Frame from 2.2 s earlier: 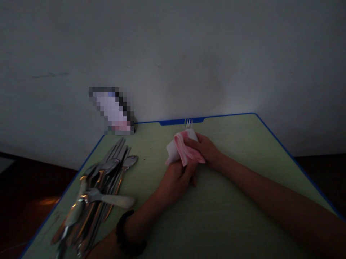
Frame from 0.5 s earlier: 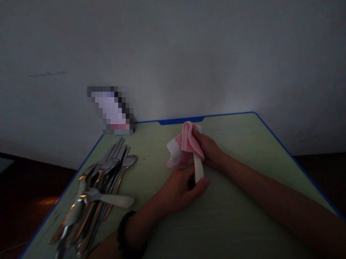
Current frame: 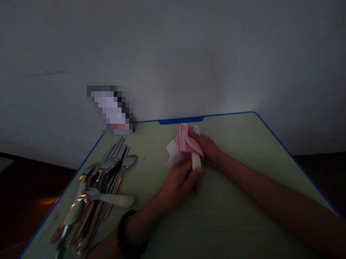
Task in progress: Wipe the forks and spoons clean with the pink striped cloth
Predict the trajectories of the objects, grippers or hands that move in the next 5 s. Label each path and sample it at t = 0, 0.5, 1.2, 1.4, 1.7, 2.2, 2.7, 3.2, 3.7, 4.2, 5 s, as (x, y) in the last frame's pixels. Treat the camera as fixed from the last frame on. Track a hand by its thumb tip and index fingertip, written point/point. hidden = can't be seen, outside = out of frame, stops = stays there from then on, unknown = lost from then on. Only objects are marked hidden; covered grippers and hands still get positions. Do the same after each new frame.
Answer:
pink and white striped cloth: (184, 145) (184, 145) (185, 146) (185, 146) (190, 141) (182, 144) (184, 143) (178, 141) (178, 137) stops
fork with white handle: (195, 156) (190, 152) (189, 147) (189, 147) (198, 147) (191, 154) (189, 156) (179, 149) (179, 143) (179, 142) (179, 148)
left hand: (202, 170)/(201, 184) (198, 163)/(198, 180) (204, 172)/(200, 187) (205, 174)/(199, 190) (202, 170)/(199, 185) (198, 162)/(196, 177) (196, 162)/(195, 183) (180, 152)/(185, 169) (177, 148)/(181, 156) (178, 148)/(183, 157) (185, 153)/(188, 161)
right hand: (191, 131)/(187, 141) (189, 133)/(186, 143) (190, 132)/(185, 141) (189, 132)/(186, 142) (194, 125)/(186, 134) (191, 131)/(183, 135) (188, 134)/(187, 135) (182, 129)/(180, 133) (182, 127)/(181, 131) (184, 125)/(179, 134) (184, 126)/(180, 128)

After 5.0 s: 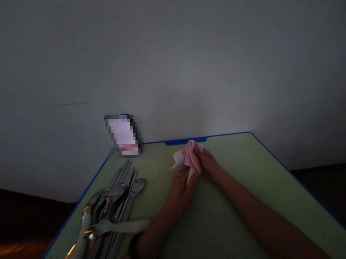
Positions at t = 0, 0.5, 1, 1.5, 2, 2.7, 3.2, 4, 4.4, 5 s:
pink and white striped cloth: (187, 157) (187, 159) (186, 158) (188, 156) (192, 152) (189, 156) (190, 155) (188, 156) (188, 156) (196, 150)
fork with white handle: (191, 169) (193, 171) (193, 170) (195, 166) (201, 162) (200, 163) (200, 163) (198, 166) (196, 167) (191, 163)
left hand: (199, 174)/(201, 182) (199, 175)/(195, 189) (198, 174)/(195, 188) (198, 174)/(195, 188) (200, 176)/(202, 188) (201, 178)/(198, 193) (199, 172)/(197, 178) (201, 178)/(199, 189) (198, 175)/(199, 188) (188, 172)/(193, 182)
right hand: (194, 148)/(189, 149) (190, 151)/(187, 153) (191, 151)/(189, 150) (196, 145)/(191, 148) (200, 142)/(193, 146) (196, 145)/(192, 152) (195, 144)/(190, 151) (196, 144)/(190, 147) (196, 144)/(192, 147) (204, 139)/(199, 140)

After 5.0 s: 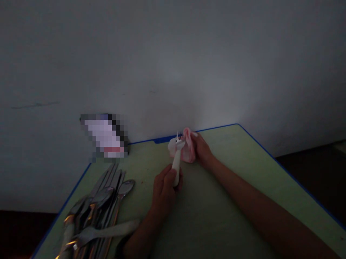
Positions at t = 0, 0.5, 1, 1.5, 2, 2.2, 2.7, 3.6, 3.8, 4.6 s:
pink and white striped cloth: (184, 146) (168, 164) stops
fork with white handle: (177, 159) (176, 154) (223, 131) (233, 129) (244, 128) (244, 130) (244, 135) stops
fork with white handle: (104, 232) (104, 232) (104, 232) (104, 232) (104, 232) (104, 232) (104, 232) (104, 232) (104, 232) (124, 221)
left hand: (176, 168)/(182, 178) (181, 163)/(186, 177) (189, 170)/(193, 178) (190, 171)/(194, 178) (190, 172)/(194, 179) (191, 174)/(194, 182) (190, 188)/(189, 193) (127, 194)/(121, 178) (112, 184)/(106, 169) (142, 210)/(146, 206)
right hand: (193, 134)/(188, 135) (172, 148)/(173, 154) (221, 132)/(219, 132) unknown

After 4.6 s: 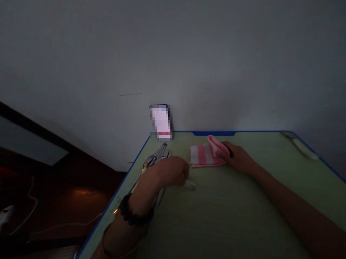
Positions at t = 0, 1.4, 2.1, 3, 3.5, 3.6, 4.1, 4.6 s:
pink and white striped cloth: (209, 152) (229, 137) (230, 134) (227, 156) (224, 155) (224, 155) (221, 154) (230, 144)
fork with white handle: (178, 181) (228, 171) (222, 153) (227, 158) (228, 157) (227, 156) (228, 163) (235, 160)
left hand: (184, 182)/(186, 180) (230, 181)/(224, 168) (214, 166)/(211, 160) (225, 168)/(224, 181) (225, 168)/(226, 178) (224, 167)/(225, 177) (228, 176)/(223, 188) (229, 176)/(226, 185)
right hand: (218, 154)/(216, 147) (238, 137)/(237, 135) (242, 140)/(239, 129) (224, 162)/(220, 157) unknown

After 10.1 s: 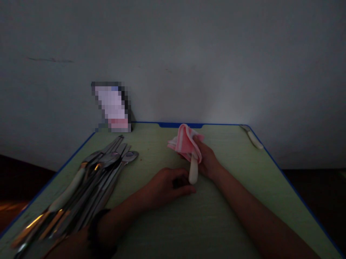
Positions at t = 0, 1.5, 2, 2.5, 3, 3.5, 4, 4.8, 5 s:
pink and white striped cloth: (186, 142) (193, 141) (189, 143) (186, 146) (182, 149) (178, 150) (179, 152) (183, 146) (181, 146)
fork with white handle: (194, 160) (189, 155) (189, 152) (192, 152) (191, 163) (182, 159) (181, 159) (184, 165) (182, 163)
left hand: (194, 191)/(190, 189) (187, 166)/(185, 179) (186, 166)/(185, 180) (187, 167)/(186, 180) (191, 178)/(185, 190) (186, 175)/(185, 187) (186, 170)/(185, 178) (189, 175)/(187, 180) (188, 172)/(187, 179)

